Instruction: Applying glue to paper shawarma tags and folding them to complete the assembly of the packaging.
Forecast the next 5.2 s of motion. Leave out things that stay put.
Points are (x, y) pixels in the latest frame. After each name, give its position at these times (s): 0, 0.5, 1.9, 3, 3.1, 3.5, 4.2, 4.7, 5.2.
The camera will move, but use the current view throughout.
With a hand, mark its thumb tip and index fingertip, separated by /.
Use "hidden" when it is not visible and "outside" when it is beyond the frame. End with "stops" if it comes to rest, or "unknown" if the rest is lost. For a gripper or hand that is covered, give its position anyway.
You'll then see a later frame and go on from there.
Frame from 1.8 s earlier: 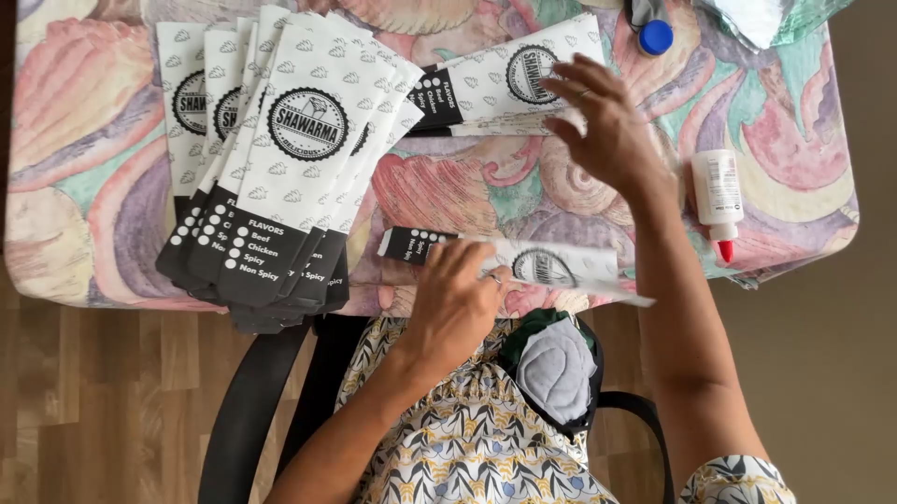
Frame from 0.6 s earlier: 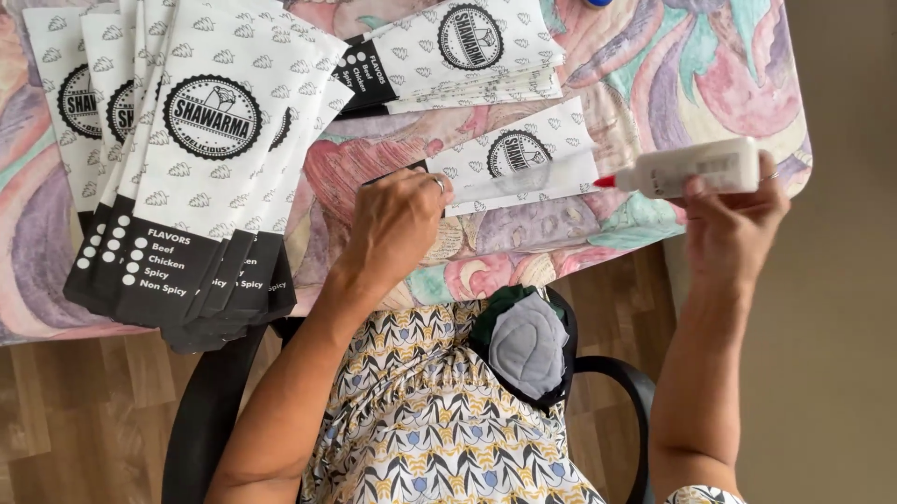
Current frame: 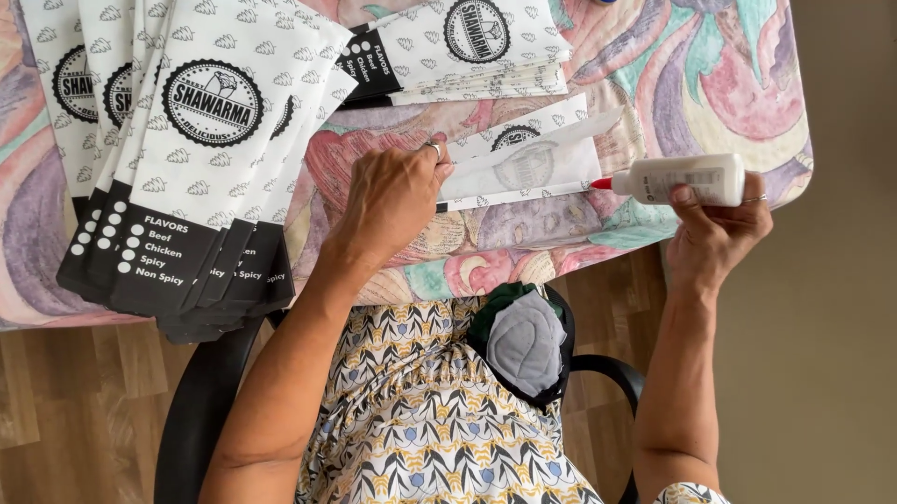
white glue bottle with red tip: (677, 181) (686, 185) (665, 147) (672, 146) (672, 146) (672, 146) (672, 146) (707, 154) (610, 185)
printed paper shawarma wrapper: (488, 164) (494, 163) (489, 161) (488, 169) (488, 165) (472, 225) hidden hidden hidden
printed paper shawarma wrapper: (448, 41) (448, 41) (448, 41) (448, 41) (448, 41) (448, 41) (487, 156) stops
left hand: (446, 174)/(426, 190) (447, 162)/(436, 171) (448, 207)/(434, 217) (477, 218)/(468, 205) (510, 237)/(489, 216) (477, 270)/(474, 264) (382, 164)/(388, 154) (444, 201)/(434, 181) (433, 157)/(421, 170)
right hand: (676, 187)/(712, 200) (685, 186)/(722, 210) (679, 132)/(729, 94) (533, 183)/(567, 106) (539, 178)/(575, 100) (584, 91)/(572, 55) (568, 166)/(554, 153) (682, 168)/(730, 188) (602, 198)/(643, 178)

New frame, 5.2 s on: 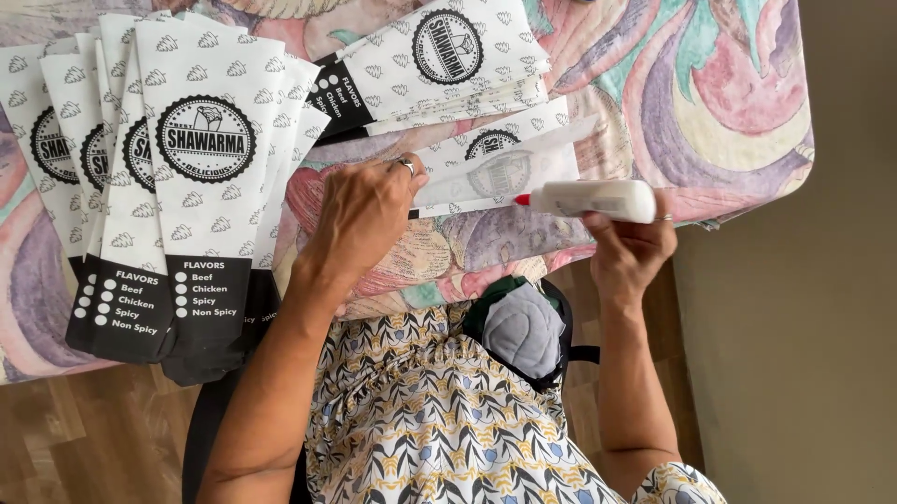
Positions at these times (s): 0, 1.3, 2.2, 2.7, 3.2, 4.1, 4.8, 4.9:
white glue bottle with red tip: (593, 200) (468, 206) (645, 148) (645, 152) (645, 152) (645, 152) (645, 147) (644, 156)
printed paper shawarma wrapper: hidden hidden hidden hidden hidden (230, 162) (462, 175) (465, 173)
left hand: (413, 183)/(403, 194) (420, 165)/(404, 179) (423, 210)/(404, 230) (424, 229)/(421, 221) (387, 264)/(360, 240) (170, 205)/(154, 184) (408, 239)/(428, 211) (422, 236)/(429, 216)
right hand: (586, 212)/(627, 191) (475, 221)/(502, 199) (657, 142)/(696, 111) (517, 182)/(515, 182) (510, 182)/(528, 119) (446, 119)/(430, 59) (639, 143)/(714, 114) (637, 149)/(706, 120)

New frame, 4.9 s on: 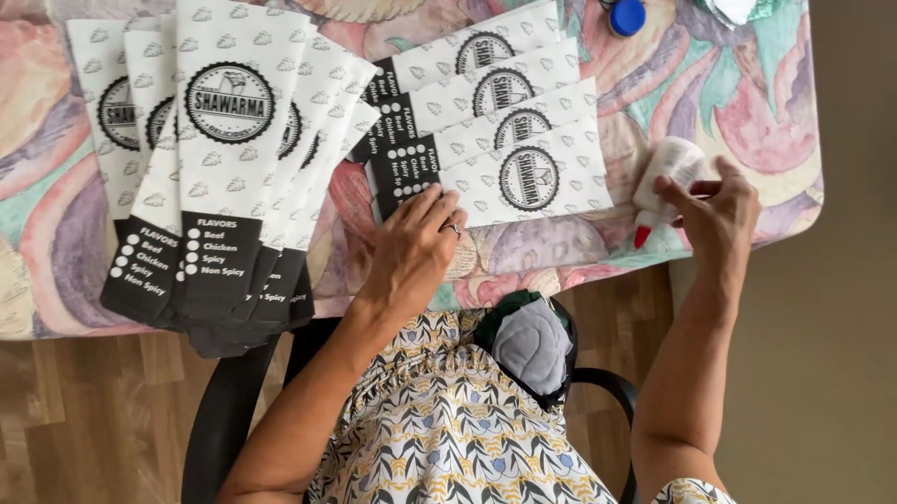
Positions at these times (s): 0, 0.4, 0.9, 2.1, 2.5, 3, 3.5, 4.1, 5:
white glue bottle with red tip: (666, 183) (689, 211) (669, 212) (442, 242) (658, 182) (675, 181) (675, 181) (675, 181) (678, 173)
printed paper shawarma wrapper: (496, 183) (495, 190) (498, 190) (492, 182) (490, 191) (496, 186) (493, 191) (483, 242) hidden
printed paper shawarma wrapper: (488, 132) (488, 132) (488, 132) (488, 132) (488, 132) (488, 132) (488, 132) (488, 132) (493, 150)
left hand: (449, 239)/(458, 220) (451, 201)/(447, 206) (446, 197)/(445, 199) (447, 182)/(443, 191) (456, 229)/(453, 210) (448, 246)/(457, 233) (409, 280)/(403, 237) (479, 287)/(485, 281) (439, 210)/(457, 192)
right hand: (658, 177)/(723, 157) (680, 222)/(722, 222) (658, 219)/(700, 209) (457, 241)/(485, 213) (673, 174)/(709, 158) (523, 250)/(527, 199) (561, 250)/(571, 188) (627, 181)/(631, 157) (638, 158)/(665, 132)

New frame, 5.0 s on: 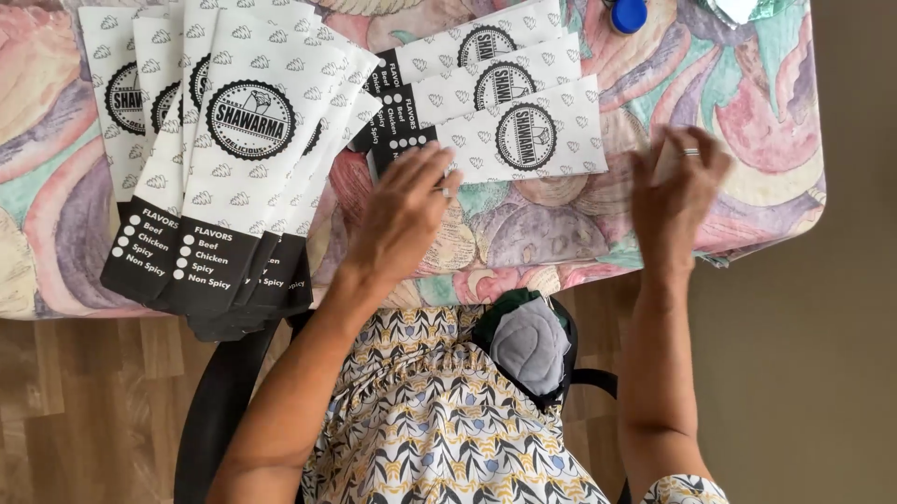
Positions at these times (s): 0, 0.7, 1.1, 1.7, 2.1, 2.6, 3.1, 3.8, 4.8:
white glue bottle with red tip: (673, 165) (666, 201) (665, 203) (656, 204) (539, 209) (452, 218) (690, 168) (676, 172) (676, 172)
printed paper shawarma wrapper: (492, 144) (492, 176) (493, 174) (494, 173) (497, 171) (499, 169) (492, 174) stops
left hand: (436, 200)/(454, 182) (459, 189)/(450, 215) (458, 174)/(455, 166) (462, 170)/(454, 177) (460, 167)/(451, 180) (459, 163)/(447, 178) (460, 208)/(448, 209) (462, 222)/(463, 218) (489, 204)/(473, 154)
right hand: (636, 154)/(662, 128) (661, 215)/(697, 211) (654, 211)/(697, 200) (647, 214)/(684, 204) (535, 223)/(566, 202) (453, 233)/(477, 209) (704, 165)/(738, 163) (570, 194)/(562, 197) (544, 194)/(554, 136)

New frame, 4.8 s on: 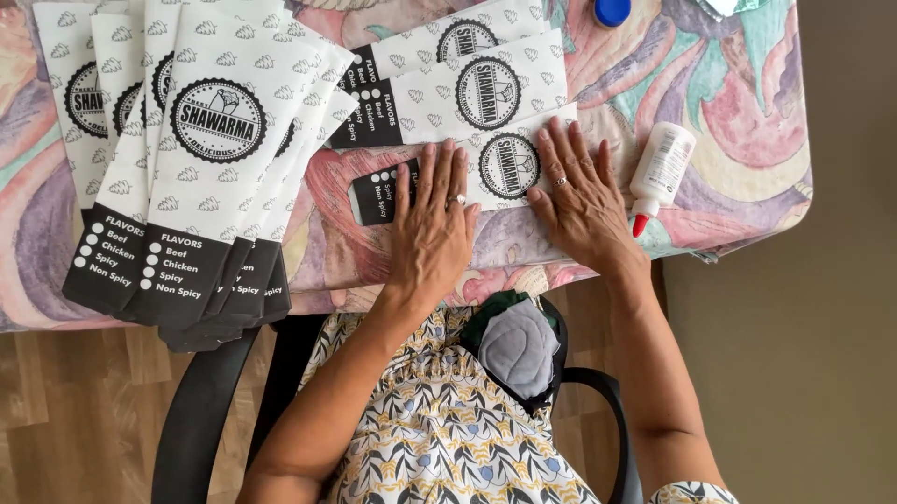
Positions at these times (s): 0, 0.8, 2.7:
printed paper shawarma wrapper: (476, 172) (467, 225) hidden
printed paper shawarma wrapper: (454, 99) (454, 99) (469, 171)
left hand: (474, 203)/(457, 152) (469, 277)/(466, 218) unknown
right hand: (531, 192)/(540, 133) (562, 117)/(581, 91) (535, 195)/(531, 194)

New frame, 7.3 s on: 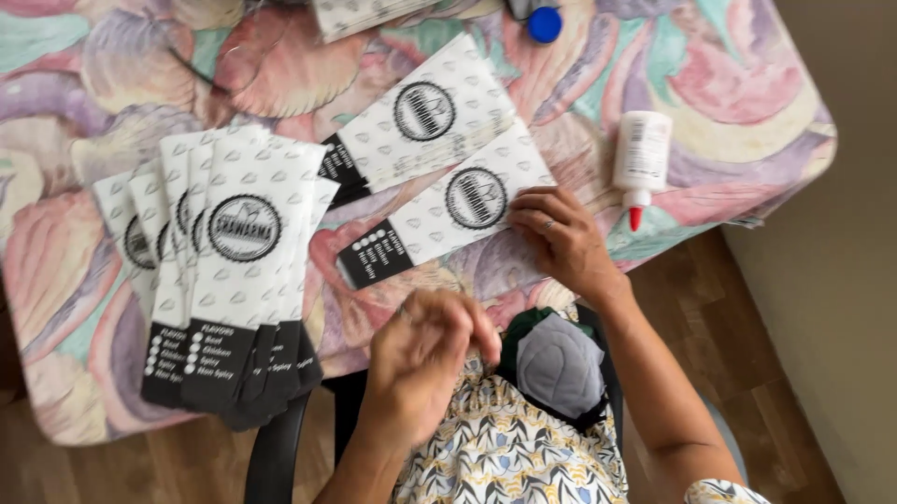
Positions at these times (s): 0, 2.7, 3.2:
white glue bottle with red tip: (642, 160) (647, 178) (649, 180)
right hand: (519, 224)/(508, 217) (632, 177)/(661, 169) (631, 174)/(663, 167)

